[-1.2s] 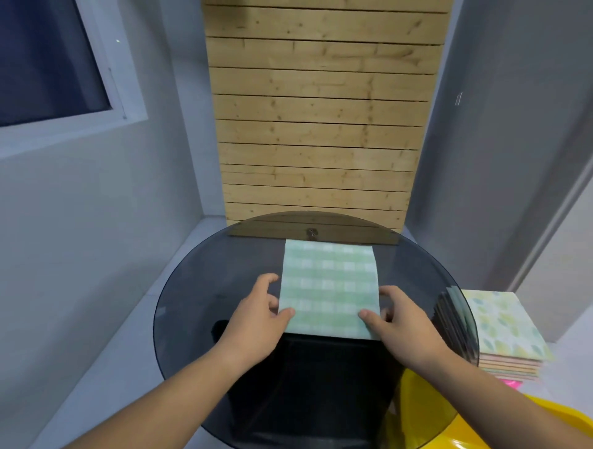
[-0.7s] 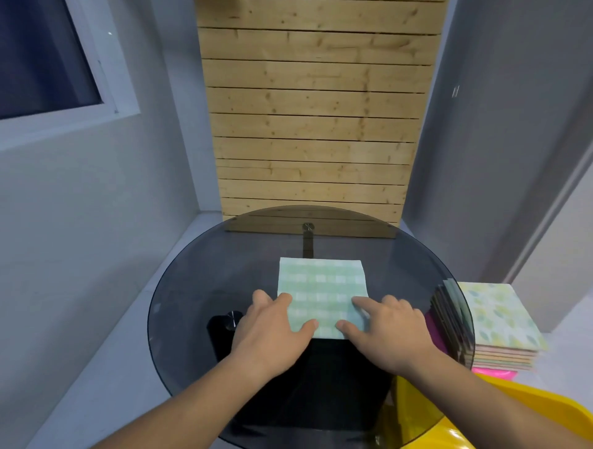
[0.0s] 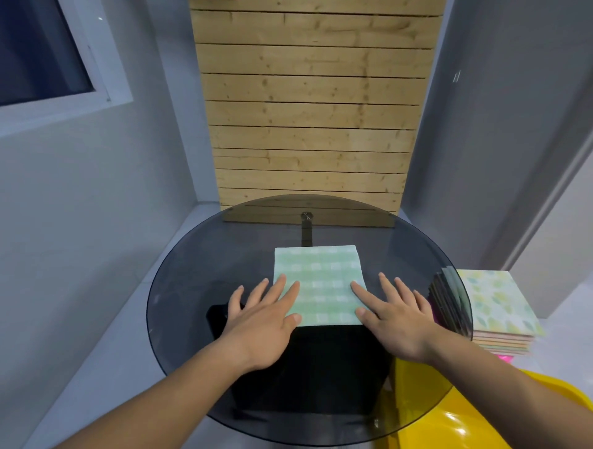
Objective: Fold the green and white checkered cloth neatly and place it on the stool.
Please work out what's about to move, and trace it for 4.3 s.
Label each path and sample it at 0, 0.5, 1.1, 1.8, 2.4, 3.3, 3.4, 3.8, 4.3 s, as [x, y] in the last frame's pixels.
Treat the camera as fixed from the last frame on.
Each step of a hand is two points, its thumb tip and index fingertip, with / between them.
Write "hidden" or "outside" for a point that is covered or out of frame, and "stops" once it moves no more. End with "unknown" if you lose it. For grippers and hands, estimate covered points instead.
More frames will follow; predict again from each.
green and white checkered cloth: [320, 285] [320, 285] [320, 285] [320, 283] [333, 294] [552, 296] [532, 290] [500, 294] [498, 297]
left hand: [293, 308]/[296, 277] [292, 292]/[296, 259] [315, 278]/[309, 251] [305, 268]/[278, 236] [308, 287]/[287, 269] [547, 308]/[499, 276] [523, 296]/[484, 270] [500, 299]/[467, 279] [479, 284]/[432, 289]
right hand: [359, 302]/[351, 278] [369, 280]/[356, 268] [328, 276]/[326, 252] [342, 261]/[356, 235] [359, 289]/[362, 276] [577, 293]/[570, 278] [554, 290]/[549, 275] [513, 294]/[511, 281] [518, 277]/[515, 284]

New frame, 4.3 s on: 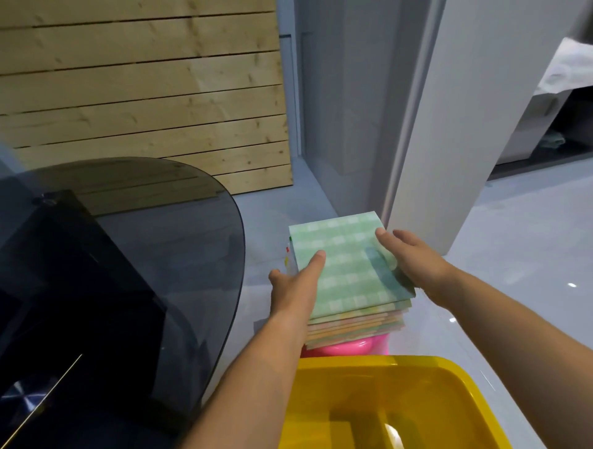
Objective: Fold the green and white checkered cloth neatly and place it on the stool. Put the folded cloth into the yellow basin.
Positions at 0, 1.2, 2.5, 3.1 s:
green and white checkered cloth: [348, 264] [355, 272] outside outside
stack of folded patterned cloths: [352, 320] [358, 331] outside outside
left hand: [323, 250]/[280, 266] [328, 257]/[297, 273] outside outside
right hand: [375, 228]/[384, 233] [383, 247]/[367, 268] outside outside

